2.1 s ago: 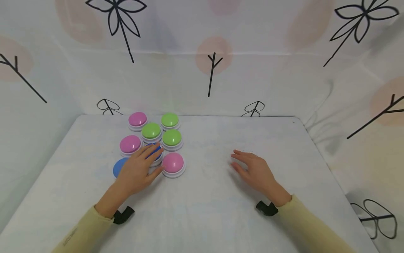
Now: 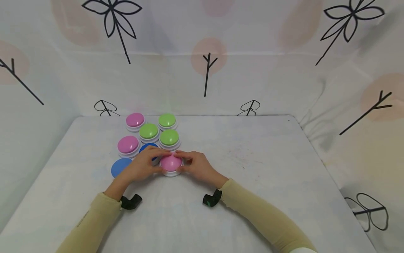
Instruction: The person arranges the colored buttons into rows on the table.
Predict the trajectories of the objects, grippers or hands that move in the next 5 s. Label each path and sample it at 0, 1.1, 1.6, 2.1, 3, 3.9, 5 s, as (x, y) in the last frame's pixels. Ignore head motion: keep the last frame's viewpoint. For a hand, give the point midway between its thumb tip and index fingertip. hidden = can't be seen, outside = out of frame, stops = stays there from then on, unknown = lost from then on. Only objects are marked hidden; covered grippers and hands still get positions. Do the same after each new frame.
light pink button with white base: (170, 164) (191, 160) (198, 154) stops
left hand: (174, 163) (194, 158) (201, 153) (200, 152) (190, 155) (160, 146) (161, 156)
right hand: (181, 163) (201, 158) (207, 153) (207, 153) (202, 147) (172, 147) (164, 152)

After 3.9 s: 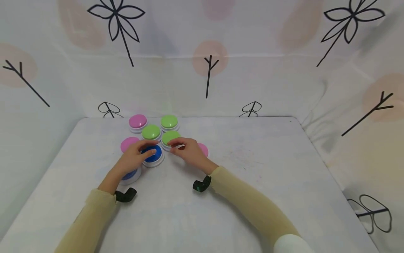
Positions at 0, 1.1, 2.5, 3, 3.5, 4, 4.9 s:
dark blue button with white base: (152, 155) (154, 157) (159, 159) (158, 157) (160, 155) (165, 154) (192, 155)
left hand: (162, 147) (163, 157) (163, 160) (162, 157) (164, 155) (169, 153) (197, 156)
right hand: (174, 148) (166, 153) (168, 158) (167, 156) (169, 153) (175, 152) (202, 154)

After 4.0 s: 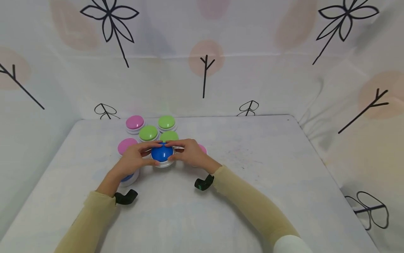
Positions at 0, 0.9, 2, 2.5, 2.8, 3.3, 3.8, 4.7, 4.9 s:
dark blue button with white base: (162, 155) (189, 155) (221, 153) stops
left hand: (166, 154) (194, 156) (228, 155) (228, 154) (229, 156) (227, 156) (224, 155) (203, 149) (196, 147)
right hand: (172, 153) (199, 154) (232, 153) (232, 153) (233, 153) (232, 153) (231, 153) (227, 145) (223, 143)

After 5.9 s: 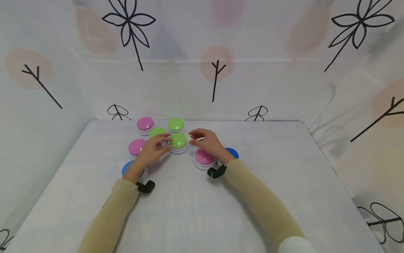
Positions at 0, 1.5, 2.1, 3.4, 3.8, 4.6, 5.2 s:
green button with white base: (179, 143) (177, 147) (176, 147) (175, 148) (178, 146) (202, 147) (224, 148)
left hand: (177, 144) (177, 147) (178, 147) (179, 148) (182, 145) (205, 146) (227, 149)
right hand: (195, 138) (184, 146) (184, 147) (184, 148) (187, 145) (211, 146) (233, 149)

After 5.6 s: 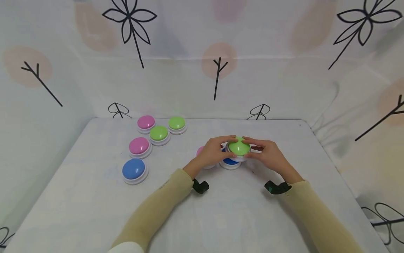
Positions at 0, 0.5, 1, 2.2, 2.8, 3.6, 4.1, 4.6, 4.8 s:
green button with white base: (239, 149) (249, 150) (255, 152) (255, 158) stops
left hand: (243, 149) (254, 149) (260, 152) (259, 158) (259, 157) (251, 156) (235, 154) (208, 151) (196, 151)
right hand: (249, 149) (259, 150) (264, 153) (265, 159) (265, 155) (264, 151) (256, 148) (240, 147) (232, 148)

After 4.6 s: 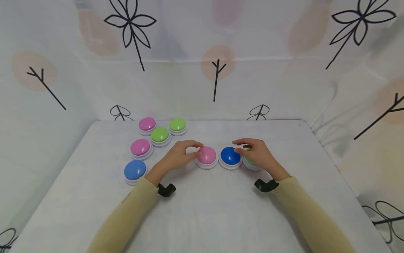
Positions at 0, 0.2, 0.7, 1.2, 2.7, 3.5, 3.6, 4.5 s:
light blue button with white base: (136, 171) (136, 171) (136, 171) (136, 171) (135, 172) (148, 169) (151, 168) (177, 163)
left hand: (208, 151) (195, 151) (163, 161) (144, 168) (141, 172) (154, 168) (157, 168) (184, 164)
right hand: (239, 147) (231, 148) (199, 151) (163, 165) (145, 171) (157, 167) (158, 167) (183, 163)

